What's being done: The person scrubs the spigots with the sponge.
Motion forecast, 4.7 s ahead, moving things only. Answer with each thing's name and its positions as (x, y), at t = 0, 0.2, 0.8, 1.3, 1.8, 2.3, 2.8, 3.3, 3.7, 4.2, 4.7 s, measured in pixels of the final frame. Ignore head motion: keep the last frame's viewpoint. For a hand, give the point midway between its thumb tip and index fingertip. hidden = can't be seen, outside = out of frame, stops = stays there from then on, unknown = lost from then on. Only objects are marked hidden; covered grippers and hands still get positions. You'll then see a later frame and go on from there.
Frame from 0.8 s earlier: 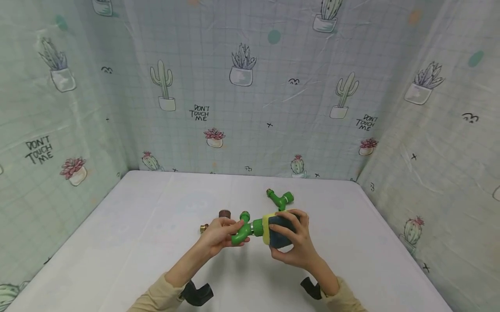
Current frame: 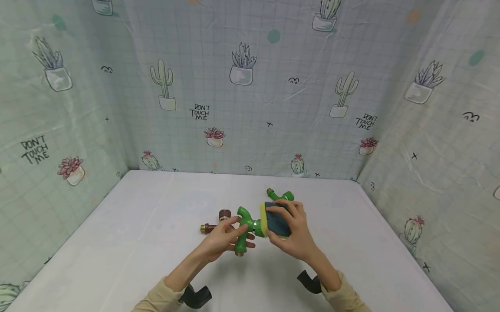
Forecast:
blue and yellow sponge: (276, 219) (272, 216) (265, 234) (269, 226) (277, 224) (269, 223) (271, 226) (265, 225) (274, 221) (266, 223) (281, 227)
green spigot: (246, 229) (246, 228) (240, 225) (242, 226) (244, 228) (248, 236) (250, 246) (249, 244) (248, 241) (251, 242) (243, 232)
left hand: (248, 226) (248, 222) (239, 217) (242, 219) (243, 225) (246, 230) (254, 239) (253, 235) (252, 234) (254, 234) (241, 226)
right hand: (266, 221) (261, 217) (251, 242) (254, 239) (268, 230) (260, 227) (261, 230) (256, 228) (263, 222) (255, 226) (268, 229)

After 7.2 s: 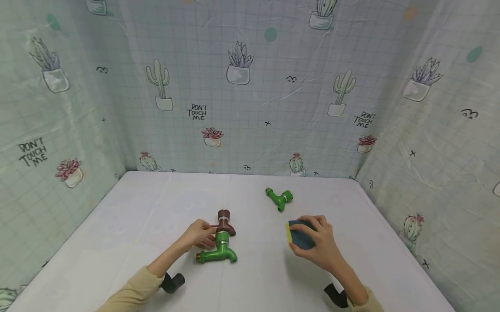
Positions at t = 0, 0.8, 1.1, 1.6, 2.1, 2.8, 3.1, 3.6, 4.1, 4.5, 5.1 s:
blue and yellow sponge: (302, 235) (312, 236) (313, 235) (315, 235) (316, 234) (316, 236) (318, 236) (307, 227) (288, 223) (275, 230) (286, 216)
green spigot: (280, 199) (280, 199) (280, 199) (280, 199) (279, 199) (275, 208) (276, 203) (271, 211) (264, 222) (255, 232) (256, 234)
left hand: (213, 232) (255, 193) (271, 194) (281, 204) (282, 208) (284, 216) (283, 213) (276, 218) (263, 225) (253, 220) (248, 224)
right hand: (289, 237) (300, 238) (301, 237) (303, 237) (304, 237) (304, 238) (305, 238) (295, 228) (275, 226) (262, 233) (271, 220)

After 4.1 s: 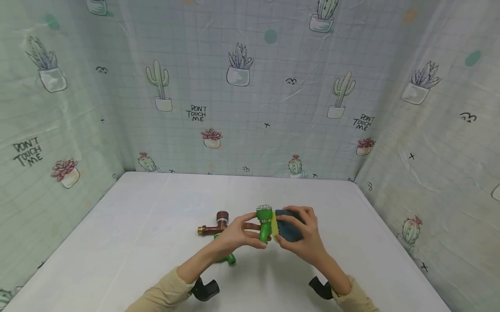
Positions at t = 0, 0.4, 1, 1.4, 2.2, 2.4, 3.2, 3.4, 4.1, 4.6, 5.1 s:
blue and yellow sponge: (288, 225) (275, 232) (286, 218) (270, 227) (271, 227) (279, 221) (277, 222) (264, 234) (276, 221) (265, 233) (266, 236)
green spigot: (265, 224) (255, 235) (256, 236) (253, 232) (253, 231) (253, 231) (248, 234) (246, 233) (251, 232) (247, 224) (247, 229)
left hand: (263, 227) (253, 222) (248, 226) (244, 221) (241, 222) (240, 222) (239, 222) (241, 222) (241, 221) (238, 219) (236, 219)
right hand: (275, 228) (262, 235) (271, 222) (256, 230) (258, 229) (264, 225) (263, 229) (254, 241) (262, 226) (251, 236) (255, 245)

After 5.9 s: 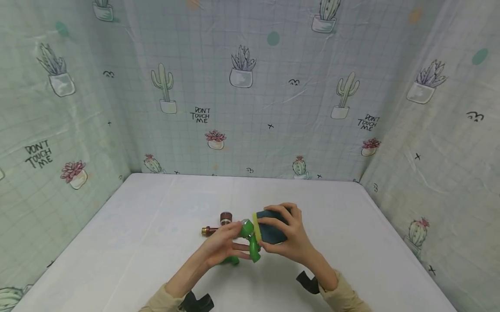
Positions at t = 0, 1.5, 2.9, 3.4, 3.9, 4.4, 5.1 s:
blue and yellow sponge: (270, 227) (289, 224) (270, 252) (262, 250) (280, 231) (266, 245) (284, 231)
green spigot: (252, 238) (247, 237) (255, 231) (254, 227) (254, 235) (250, 239) (254, 240)
left hand: (246, 225) (237, 224) (249, 215) (248, 214) (247, 219) (249, 222) (247, 225)
right hand: (258, 231) (274, 226) (257, 258) (250, 256) (265, 237) (253, 253) (272, 236)

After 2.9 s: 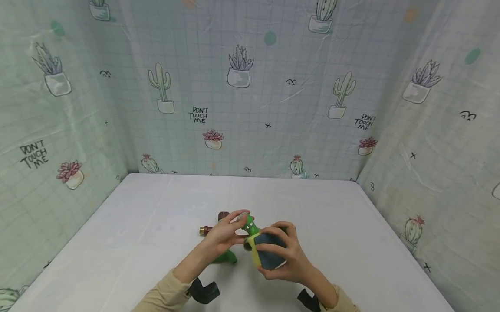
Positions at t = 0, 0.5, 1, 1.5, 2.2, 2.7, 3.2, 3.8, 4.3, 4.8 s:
blue and yellow sponge: (268, 250) (260, 249) (278, 230) (263, 244) (282, 230) (273, 234) (274, 234) (259, 250) (270, 248) (268, 253)
green spigot: (252, 231) (252, 226) (252, 234) (248, 238) (251, 239) (251, 239) (250, 234) (247, 218) (244, 218) (240, 214)
left hand: (246, 214) (246, 214) (245, 218) (247, 221) (244, 224) (243, 223) (240, 220) (236, 214) (230, 211) (227, 206)
right hand: (255, 257) (248, 255) (263, 236) (251, 252) (270, 235) (260, 237) (261, 237) (246, 253) (255, 253) (254, 256)

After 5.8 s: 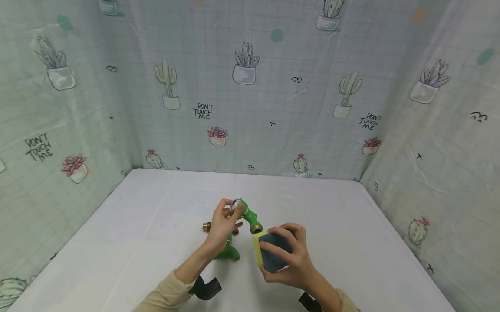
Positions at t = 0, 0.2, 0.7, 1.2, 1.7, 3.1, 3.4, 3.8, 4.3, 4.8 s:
blue and yellow sponge: (273, 251) (276, 246) (291, 227) (294, 231) (286, 229) (287, 236) (275, 244) (272, 237) (272, 222) (271, 222)
green spigot: (249, 216) (251, 218) (253, 225) (247, 223) (248, 232) (249, 236) (248, 222) (247, 222) (251, 233) (248, 231)
left hand: (239, 206) (242, 208) (252, 219) (245, 219) (247, 224) (248, 224) (244, 216) (246, 215) (255, 229) (249, 225)
right hand: (259, 254) (261, 249) (277, 227) (279, 231) (273, 229) (275, 240) (261, 249) (256, 242) (260, 222) (258, 223)

